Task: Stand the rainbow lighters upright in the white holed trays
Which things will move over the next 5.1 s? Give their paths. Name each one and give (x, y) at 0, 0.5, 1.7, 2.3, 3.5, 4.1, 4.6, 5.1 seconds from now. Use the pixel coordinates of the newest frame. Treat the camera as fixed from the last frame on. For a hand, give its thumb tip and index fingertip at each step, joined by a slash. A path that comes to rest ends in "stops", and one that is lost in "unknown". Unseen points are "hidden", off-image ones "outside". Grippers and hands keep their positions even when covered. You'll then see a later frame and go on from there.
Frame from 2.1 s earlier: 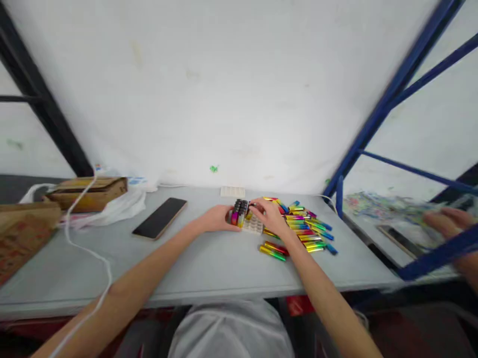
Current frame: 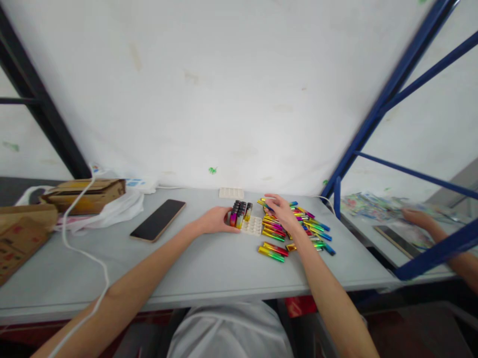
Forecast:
blue and gold lighter: (264, 202) (267, 201) (255, 212) (247, 216) stops
right hand: (264, 200)/(264, 197) (263, 196)/(260, 202) (251, 204)/(254, 212) (253, 206)/(253, 205) (270, 204)/(270, 206) (268, 192)/(269, 198) (256, 197)/(257, 202) (268, 191)/(268, 209)

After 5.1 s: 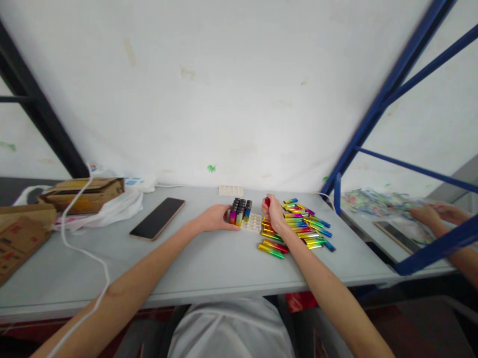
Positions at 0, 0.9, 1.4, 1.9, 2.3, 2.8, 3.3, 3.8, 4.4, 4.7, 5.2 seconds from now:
red and gold lighter: (267, 204) (255, 211) (248, 214) stops
right hand: (267, 188)/(267, 206) (250, 202)/(254, 204) (243, 211)/(250, 209) (242, 214)/(251, 211) (244, 213)/(252, 211) (268, 195)/(266, 198) (268, 204)/(266, 205) (261, 197)/(265, 200) (259, 193)/(259, 202) (264, 189)/(267, 209) (263, 189)/(257, 205)

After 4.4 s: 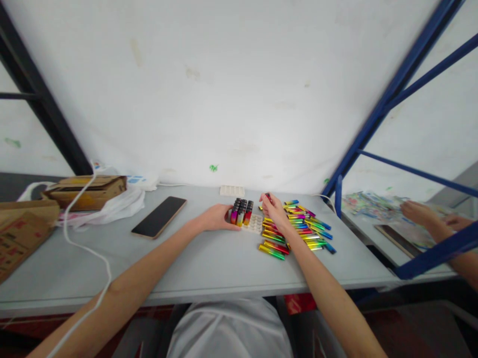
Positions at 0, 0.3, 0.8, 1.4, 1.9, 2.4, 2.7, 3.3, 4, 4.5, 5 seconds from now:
red and gold lighter: (265, 201) (267, 204) (265, 204) (250, 214) (247, 217) stops
silver and gold lighter: hidden hidden hidden hidden hidden hidden (271, 217) (272, 219) (266, 206) stops
right hand: (261, 193)/(261, 203) (266, 189)/(268, 209) (265, 189)/(258, 206) (244, 213)/(251, 212) (242, 216)/(253, 213) (248, 210)/(253, 208) (270, 204)/(272, 207) (276, 225)/(275, 223) (264, 196)/(266, 205) (264, 192)/(266, 210) (263, 192)/(257, 205)

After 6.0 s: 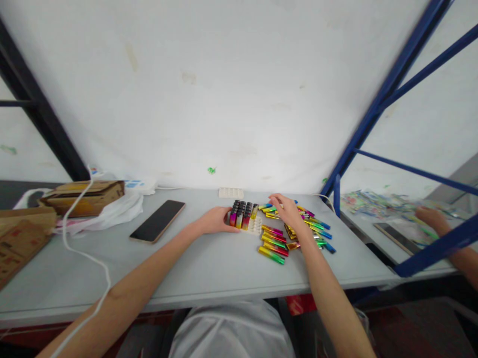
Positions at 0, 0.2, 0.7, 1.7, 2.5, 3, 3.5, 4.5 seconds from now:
gold lighter: (272, 215) (271, 214) (274, 199) (268, 203) (258, 212) (254, 215) stops
right hand: (270, 199)/(267, 200) (273, 212)/(273, 211) (270, 203)/(268, 204) (262, 198)/(270, 211) (254, 202)/(255, 207) (252, 206)/(252, 207) (270, 205)/(266, 198) (263, 197)/(265, 202)

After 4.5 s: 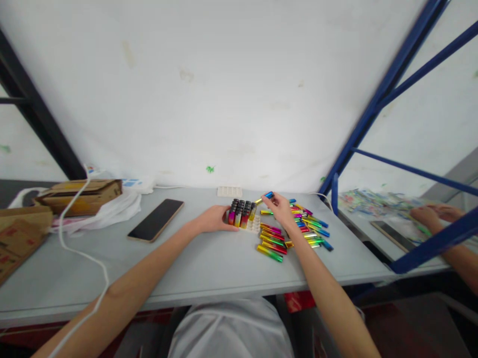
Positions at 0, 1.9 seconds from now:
blue and gold lighter: (264, 198) (256, 213)
right hand: (262, 197)/(264, 202) (254, 205)/(260, 208)

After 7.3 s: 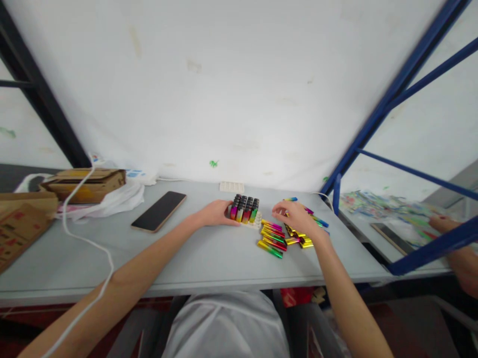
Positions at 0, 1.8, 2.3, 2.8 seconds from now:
purple and gold lighter: (281, 212) (275, 190) (271, 200) (262, 202)
right hand: (273, 214)/(272, 215) (269, 185)/(269, 194) (263, 195)/(267, 207) (261, 194)/(259, 199)

